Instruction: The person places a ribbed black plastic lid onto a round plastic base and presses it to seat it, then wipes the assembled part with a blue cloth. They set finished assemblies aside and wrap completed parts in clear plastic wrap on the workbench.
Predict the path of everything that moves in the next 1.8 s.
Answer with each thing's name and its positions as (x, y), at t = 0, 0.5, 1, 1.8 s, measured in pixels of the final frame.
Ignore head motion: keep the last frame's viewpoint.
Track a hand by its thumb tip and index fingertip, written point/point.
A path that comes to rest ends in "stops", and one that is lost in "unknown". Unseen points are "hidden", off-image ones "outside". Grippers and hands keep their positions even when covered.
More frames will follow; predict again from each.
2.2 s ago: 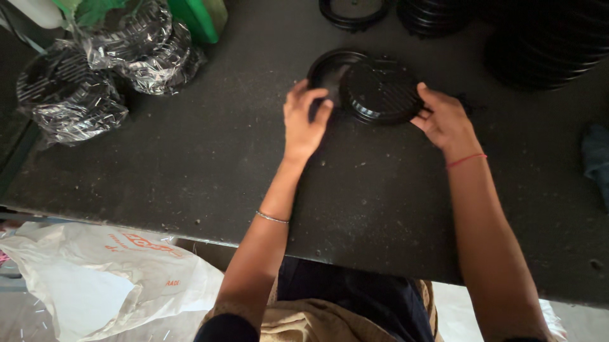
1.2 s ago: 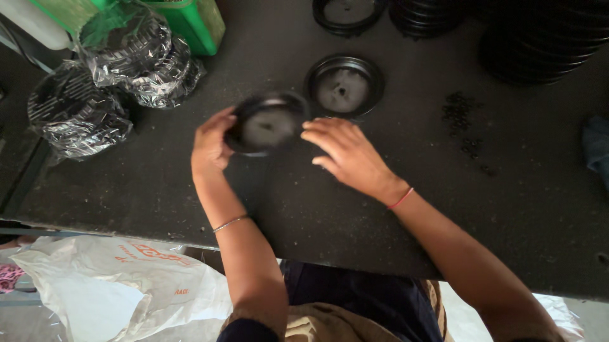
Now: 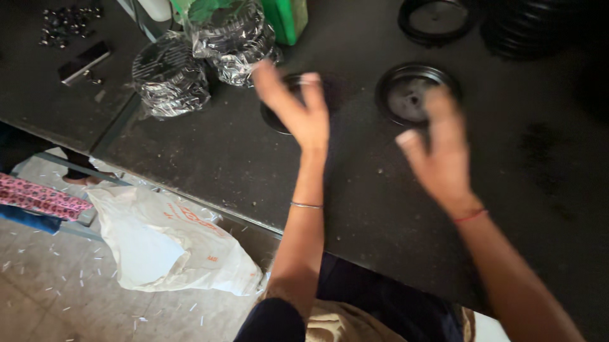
left hand: (313, 79)/(270, 65) (398, 113)/(400, 95) (357, 97)/(362, 91) (336, 87)/(334, 76)
right hand: (411, 139)/(432, 107) (416, 138)/(435, 107) (405, 148)/(414, 135) outside

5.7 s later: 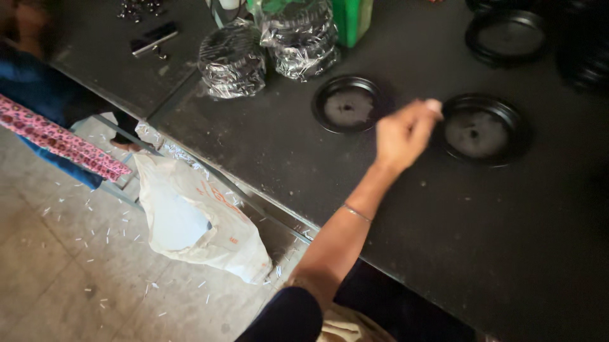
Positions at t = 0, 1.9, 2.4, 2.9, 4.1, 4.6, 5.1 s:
round black ribbed plastic lid: (479, 130) (479, 130) (479, 130) (479, 130) (479, 130) (477, 125) (499, 141)
blue cloth: hidden (588, 188) hidden hidden (605, 186) (559, 177) (578, 136)
left hand: (430, 107)/(431, 115) outside outside outside/(261, 10) (462, 87)/(449, 67) (446, 114)/(451, 91) (488, 122)/(502, 102)

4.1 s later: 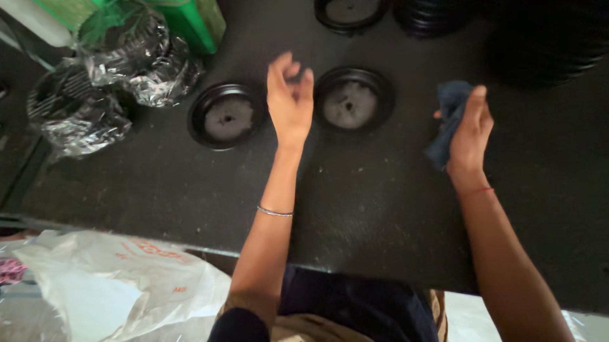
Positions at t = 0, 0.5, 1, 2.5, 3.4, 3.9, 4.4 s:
round black ribbed plastic lid: (350, 101) (342, 97) (360, 109) (375, 109) (356, 119) (361, 116) (338, 122)
blue cloth: (448, 122) (421, 126) (393, 96) (388, 132) (386, 115) (379, 137) (358, 103)
left hand: (308, 70)/(291, 54) (314, 97)/(309, 74) (343, 96)/(346, 74) (359, 101)/(372, 74) (348, 104)/(341, 87) (352, 106)/(343, 90) (334, 100)/(325, 88)
right hand: (476, 91)/(450, 101) (428, 109)/(431, 95) (391, 90)/(398, 53) (393, 108)/(402, 104) (381, 104)/(391, 87) (385, 114)/(394, 109) (366, 98)/(370, 79)

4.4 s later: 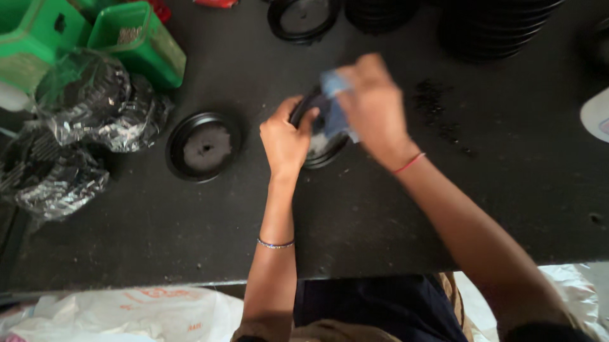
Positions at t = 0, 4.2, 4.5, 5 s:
round black ribbed plastic lid: (322, 127) (329, 128) (330, 129) (334, 122)
blue cloth: (337, 105) hidden (547, 106) (547, 106)
small black plug: hidden hidden (383, 102) (344, 122)
left hand: (313, 107)/(302, 96) (302, 107)/(290, 113) (307, 111)/(291, 104) (323, 103)/(302, 88)

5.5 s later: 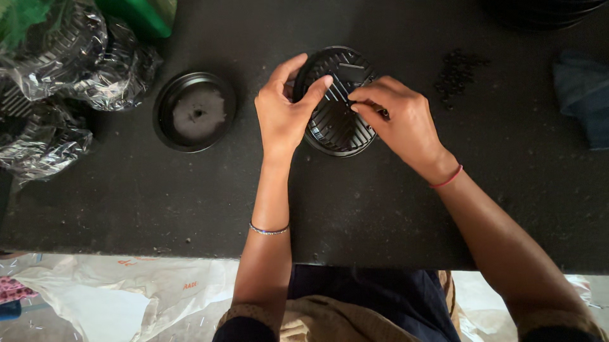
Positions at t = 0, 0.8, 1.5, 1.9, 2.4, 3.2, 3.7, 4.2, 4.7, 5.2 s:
round black ribbed plastic lid: (195, 111) (195, 111) (195, 111) (195, 111) (195, 111) (195, 111) (195, 111) (195, 111) (250, 103) (307, 109)
round black ribbed plastic lid: (338, 101) (336, 104) (338, 102) (344, 117) outside outside outside stops
blue cloth: (584, 95) (584, 95) (584, 95) (584, 95) (584, 95) (584, 95) (584, 95) (584, 95) (584, 95) (568, 91)
left hand: (327, 79)/(303, 56) (321, 79)/(298, 58) (321, 85)/(299, 60) (314, 95)/(316, 86) outside outside (356, 31)/outside (169, 117)/(135, 105) (216, 107)/(204, 96) (260, 93)/(251, 76)
right hand: (355, 105)/(353, 94) (361, 102)/(374, 25) (348, 112)/(351, 33) (386, 68)/(395, 40) (384, 75)/(382, 70) (386, 71)/(383, 67) (392, 69)/(388, 65) (394, 71)/(391, 69) (392, 76)/(387, 71) (556, 74)/(590, 47)

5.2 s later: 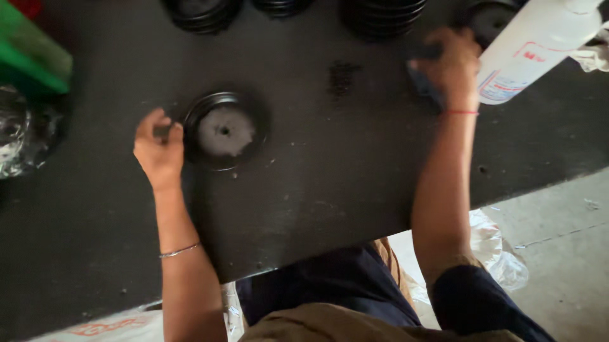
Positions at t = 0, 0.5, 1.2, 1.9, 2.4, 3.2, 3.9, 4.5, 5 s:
blue cloth: (428, 78) (349, 58) (257, 122) (268, 98) (257, 106) (299, 90) (311, 89) (302, 95) (302, 96)
left hand: (176, 124)/(163, 110) (232, 104)/(222, 85) (232, 104)/(233, 108) (243, 106)/(249, 94) (240, 103)/(252, 93) (201, 118)/(171, 113) (101, 89)/(49, 80) unknown
right hand: (413, 67)/(426, 44) (365, 37)/(364, 22) (274, 90)/(270, 76) (268, 95)/(280, 92) (257, 116)/(257, 104) (297, 78)/(293, 41) (308, 77)/(303, 47) (300, 81)/(298, 50) (300, 80)/(293, 54)

